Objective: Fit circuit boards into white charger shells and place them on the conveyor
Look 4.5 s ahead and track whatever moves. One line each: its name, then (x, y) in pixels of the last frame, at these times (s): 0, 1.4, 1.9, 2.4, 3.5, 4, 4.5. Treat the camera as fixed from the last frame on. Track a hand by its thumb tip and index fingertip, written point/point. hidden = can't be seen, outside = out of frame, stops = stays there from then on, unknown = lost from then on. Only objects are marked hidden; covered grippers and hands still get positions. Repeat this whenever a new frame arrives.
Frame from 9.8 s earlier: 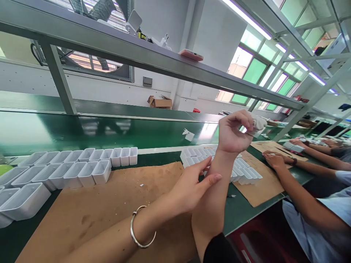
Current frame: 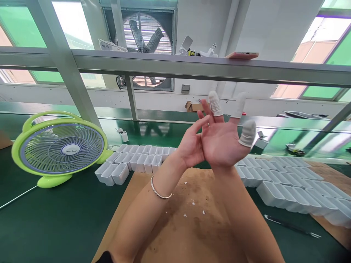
left hand: (209, 120)/(222, 126) (187, 109)/(224, 127) (191, 115)/(190, 138) unknown
right hand: (252, 119)/(241, 92) (267, 125)/(194, 91) (187, 196)/(153, 143) (178, 220)/(143, 143) (166, 202)/(146, 138) unknown

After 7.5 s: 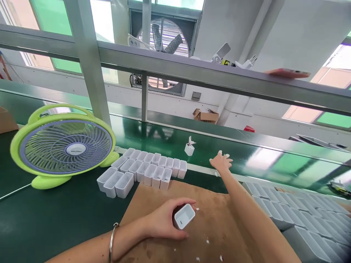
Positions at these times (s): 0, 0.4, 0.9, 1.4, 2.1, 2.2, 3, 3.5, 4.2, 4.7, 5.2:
white charger shell: (184, 216) (184, 217) (184, 218) (184, 215) (186, 215) (187, 217) (187, 224) (187, 225) (186, 225) (190, 232) outside
circuit board with plug cap: hidden hidden (205, 205) (209, 211) (212, 214) (211, 217) (208, 221) (207, 221) (207, 221) (211, 224) (227, 262)
left hand: (188, 247)/(197, 204) (188, 248)/(196, 209) (185, 240)/(191, 198) (185, 228)/(187, 192) (177, 223)/(192, 193) (179, 223)/(193, 195) (182, 223)/(198, 204) (182, 223)/(198, 206) (182, 224)/(198, 209) (187, 232)/(199, 216) outside/(218, 255)
right hand: (212, 159)/(219, 155) (212, 160)/(217, 159) (219, 198)/(217, 195) (215, 223)/(217, 222) (216, 230)/(216, 214) (215, 233)/(217, 218) (208, 242)/(208, 226) (208, 239)/(207, 226) (207, 241)/(207, 227) (213, 243)/(205, 213) outside/(197, 261)

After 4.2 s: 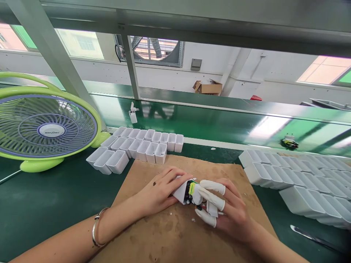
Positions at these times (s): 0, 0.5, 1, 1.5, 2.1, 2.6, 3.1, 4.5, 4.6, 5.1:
white charger shell: (182, 192) (187, 198) (206, 248) (210, 256) (198, 233) (221, 175) (221, 171) (193, 117) stops
circuit board with plug cap: (192, 193) (197, 199) hidden outside (213, 222) (233, 167) (229, 162) (188, 106) stops
white charger shell: (161, 153) (161, 153) (161, 153) (161, 153) (161, 153) (161, 153) (161, 153) (171, 169) stops
left hand: (177, 192)/(193, 178) (181, 198)/(193, 184) (201, 253)/(211, 218) (203, 257)/(213, 229) (194, 239)/(181, 166) (186, 189)/(189, 178) (170, 175)/(174, 166) (173, 175)/(170, 155) stops
right hand: (201, 204)/(200, 193) (207, 208)/(199, 181) (210, 261)/(190, 223) (203, 256)/(202, 233) (205, 228)/(190, 204) (219, 169)/(217, 168) (222, 171)/(220, 168) (225, 132)/(229, 131) (225, 131)/(230, 129) (211, 129)/(214, 129)

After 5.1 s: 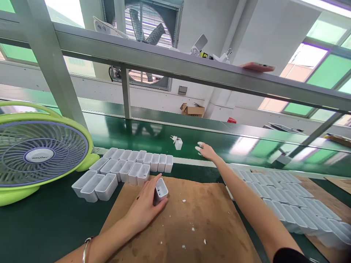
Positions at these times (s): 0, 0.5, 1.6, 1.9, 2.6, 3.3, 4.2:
white charger shell: (161, 189) (161, 190) (162, 193) (166, 199) (171, 207) (173, 213) (172, 215)
circuit board with plug cap: hidden (197, 151) (194, 200) (195, 200) (192, 199) (190, 202) (186, 205)
left hand: (164, 197)/(161, 176) (164, 197)/(163, 176) (168, 200)/(164, 183) (160, 208)/(169, 184) (174, 219)/(177, 189) (176, 221)/(182, 194) (176, 222)/(182, 195)
right hand: (197, 149)/(199, 149) (198, 156)/(197, 153) (197, 214)/(195, 206) (199, 219)/(201, 215) (188, 228)/(190, 202) (189, 230)/(187, 207) (187, 232)/(185, 207)

